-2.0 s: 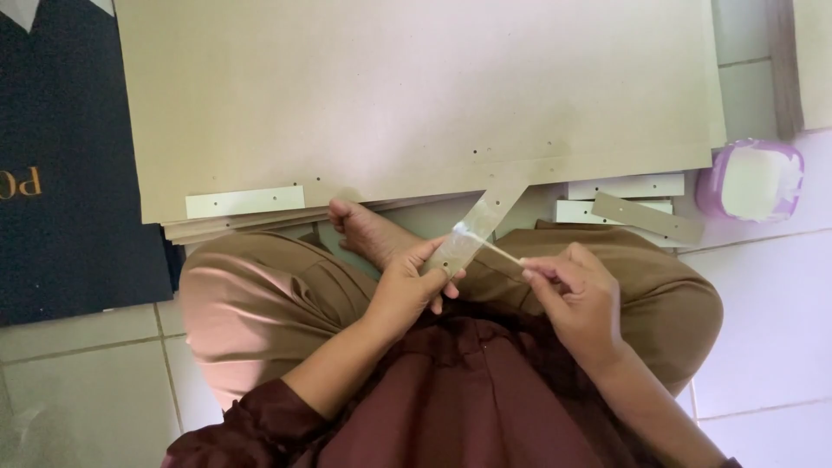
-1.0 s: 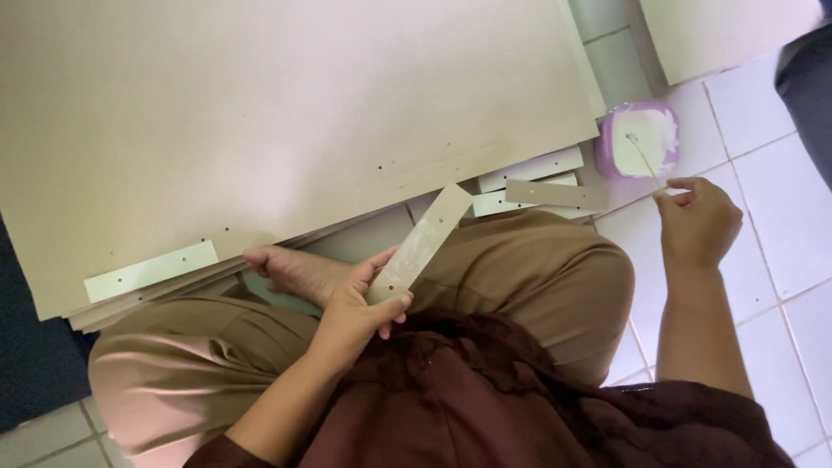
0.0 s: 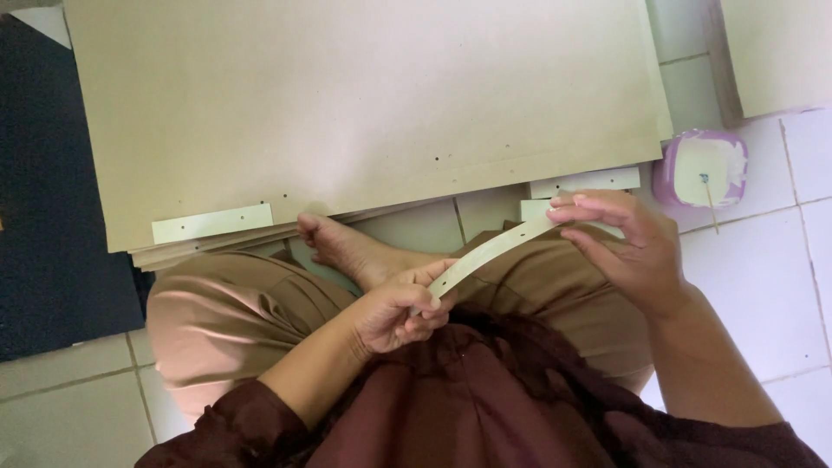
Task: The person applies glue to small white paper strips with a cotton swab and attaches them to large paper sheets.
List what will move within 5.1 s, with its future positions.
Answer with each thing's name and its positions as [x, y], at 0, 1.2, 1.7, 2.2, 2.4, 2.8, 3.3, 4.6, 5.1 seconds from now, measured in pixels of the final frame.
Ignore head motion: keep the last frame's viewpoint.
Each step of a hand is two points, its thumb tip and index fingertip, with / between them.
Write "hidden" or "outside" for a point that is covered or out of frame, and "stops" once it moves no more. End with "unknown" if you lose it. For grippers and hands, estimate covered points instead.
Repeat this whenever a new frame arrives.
white paper strip with two holes: [491, 251] [433, 227] [451, 207] [474, 219] [505, 180] [511, 160] [498, 169] [524, 119] [509, 115]
large paper sheet, beige with navy POLO side: [370, 88] [370, 88] [370, 88] [370, 88] [370, 88] [405, 96] [409, 103] [430, 105] [440, 100]
left hand: [437, 307]/[472, 264] [381, 249]/[424, 278] [412, 215]/[437, 248] [436, 218]/[458, 257] [410, 195]/[437, 212] [437, 191]/[436, 199] [448, 194]/[454, 197] [524, 176]/[523, 178] [518, 179]/[527, 179]
right hand: [562, 232]/[577, 195] [450, 278]/[462, 275] [471, 293]/[468, 274] [506, 209]/[513, 207] [538, 188]/[542, 164] [537, 179]/[542, 149] [531, 181]/[530, 153] [551, 165]/[565, 129] [544, 174]/[546, 134]

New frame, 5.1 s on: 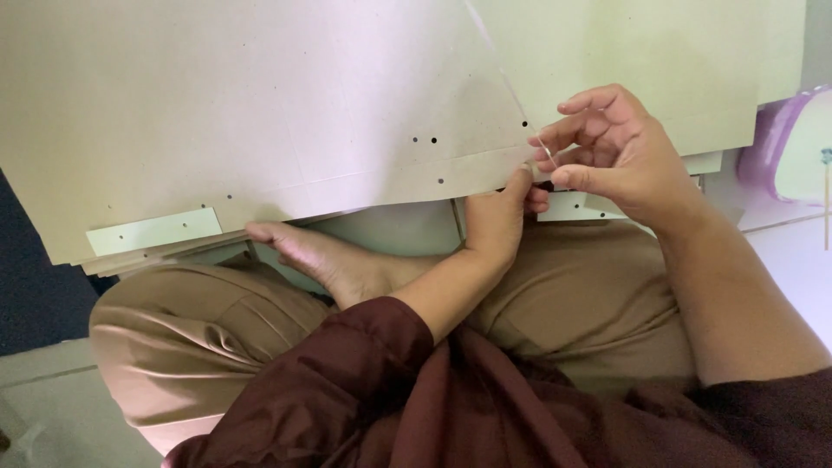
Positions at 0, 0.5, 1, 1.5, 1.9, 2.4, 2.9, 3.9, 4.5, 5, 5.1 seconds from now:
white paper strip with two holes: [510, 86] [543, 78] [509, 165] [495, 169] [489, 171] stops
large paper sheet, beige with navy POLO side: [387, 85] [377, 87] [377, 82] [373, 89] [371, 92] [368, 95] [370, 95] [377, 92] stops
left hand: [525, 169]/[540, 166] [514, 169]/[533, 197] [432, 191]/[440, 176] [444, 200]/[451, 196] [445, 199]/[452, 191] [448, 195]/[452, 191] [447, 191]/[453, 194] [443, 188]/[445, 195] stops
right hand: [556, 179]/[564, 116] [574, 167]/[587, 109] [557, 177]/[554, 132] [544, 178]/[539, 143] [533, 179]/[532, 146] [538, 179]/[533, 146] [536, 180]/[530, 145] [539, 174]/[539, 142] [536, 176]/[537, 152] stops

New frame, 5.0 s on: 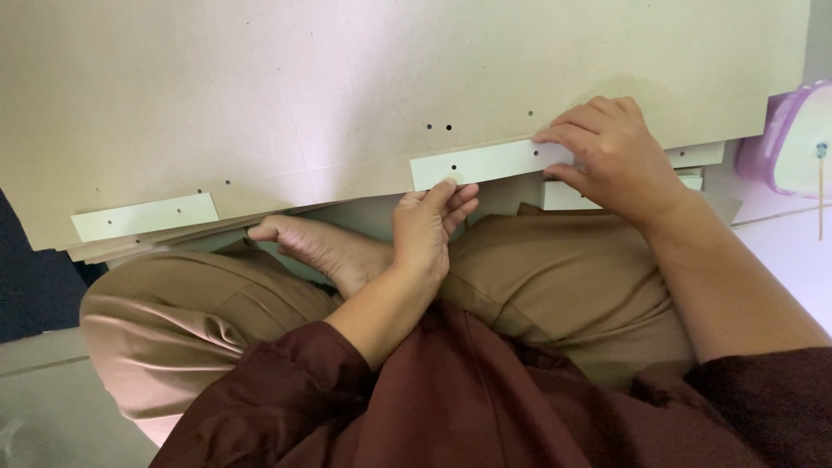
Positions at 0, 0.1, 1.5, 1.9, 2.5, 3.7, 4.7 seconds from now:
large paper sheet, beige with navy POLO side: [390, 75] [390, 74] [396, 83] [396, 80] [393, 82] [383, 70] [370, 73]
left hand: [451, 180]/[450, 184] [450, 180]/[449, 184] [519, 177]/[522, 178] [522, 169]/[531, 171] [523, 170]/[535, 173] [531, 169]/[537, 172] [505, 167]/[508, 175]
right hand: [544, 166]/[545, 138] [544, 166]/[545, 138] [532, 175]/[540, 143] [531, 176]/[541, 145] [537, 179]/[542, 149] [541, 138]/[555, 151] [555, 133]/[551, 157]

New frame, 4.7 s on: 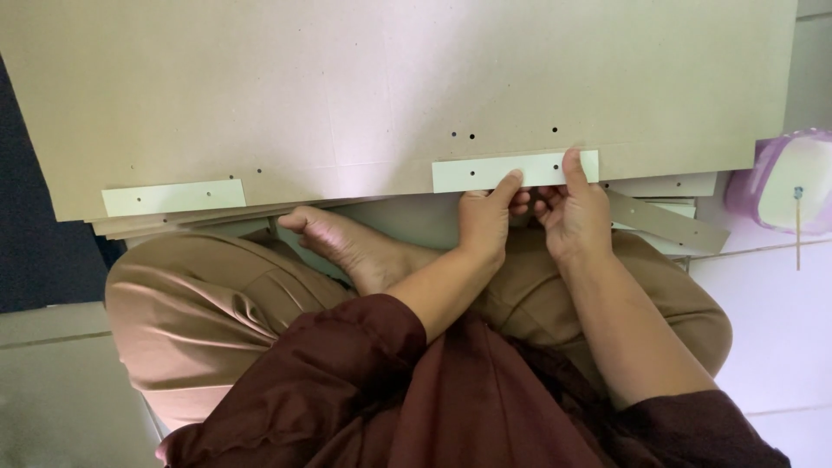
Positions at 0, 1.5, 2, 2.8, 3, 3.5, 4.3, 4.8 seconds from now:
left hand: [519, 176]/[521, 184] [448, 164]/[448, 178] [412, 163]/[438, 176] [417, 163]/[463, 164] [420, 166]/[461, 168] [417, 165]/[459, 169] [456, 180]/[461, 188] [464, 179]/[465, 185]
right hand: [569, 148]/[562, 170] [545, 157]/[548, 169] [535, 159]/[514, 190] [476, 186]/[479, 158] [462, 186]/[468, 153] [463, 190]/[466, 155] [459, 195]/[465, 157] [493, 156]/[491, 173]

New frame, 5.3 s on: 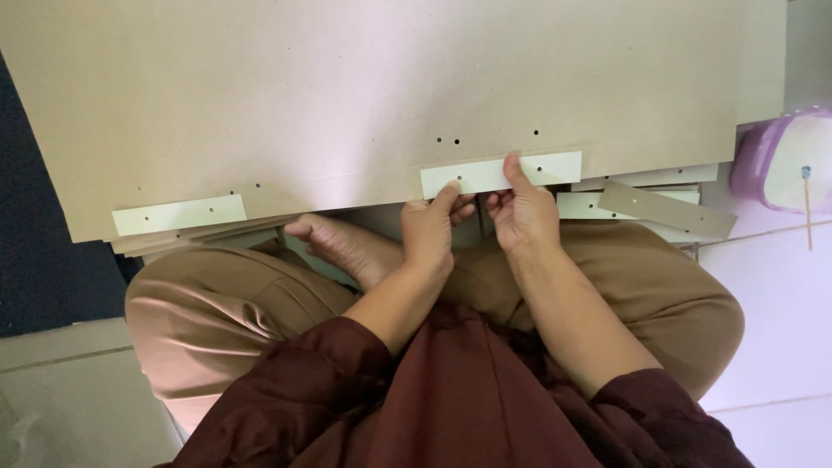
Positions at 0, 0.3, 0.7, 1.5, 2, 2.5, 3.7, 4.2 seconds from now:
left hand: [457, 183]/[456, 189] [457, 183]/[456, 189] [457, 185]/[456, 188] [456, 181]/[458, 186] [460, 180]/[461, 184] [460, 176]/[461, 180] [477, 169]/[465, 178] [478, 167]/[465, 172]
right hand: [507, 148]/[512, 166] [525, 150]/[525, 169] [532, 151]/[529, 171] [524, 162]/[517, 181] [476, 171]/[482, 184] [511, 150]/[515, 172] [513, 161]/[516, 176] [545, 147]/[546, 168]

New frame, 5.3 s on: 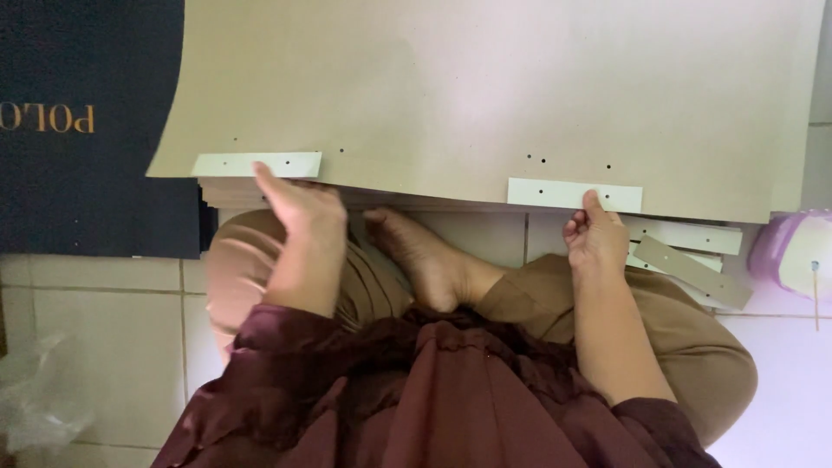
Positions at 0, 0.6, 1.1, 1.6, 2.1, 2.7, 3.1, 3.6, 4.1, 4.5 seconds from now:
white paper strip with two holes: [575, 195] [565, 203] [548, 207] [577, 203] stops
large paper sheet, beige with navy POLO side: [481, 78] [439, 43] [407, 36] [445, 59] [483, 66] [480, 66] [472, 75] [469, 71] [412, 47] [455, 41]
left hand: [264, 162]/[288, 179] [166, 133]/[153, 123] [152, 148]/[154, 146] [220, 160]/[208, 153] [253, 187]/[252, 186] [248, 190]/[246, 189] [247, 187]/[244, 185] [246, 184]/[244, 185] [240, 127]/[254, 126] [485, 189]/[493, 168]
right hand: [589, 191]/[595, 209] [577, 201]/[566, 213] [524, 204]/[510, 218] [458, 109]/[448, 87] [400, 232]/[357, 194] [388, 263]/[355, 212] [495, 197]/[524, 147] [448, 284]/[439, 229] [458, 116]/[452, 94] outside

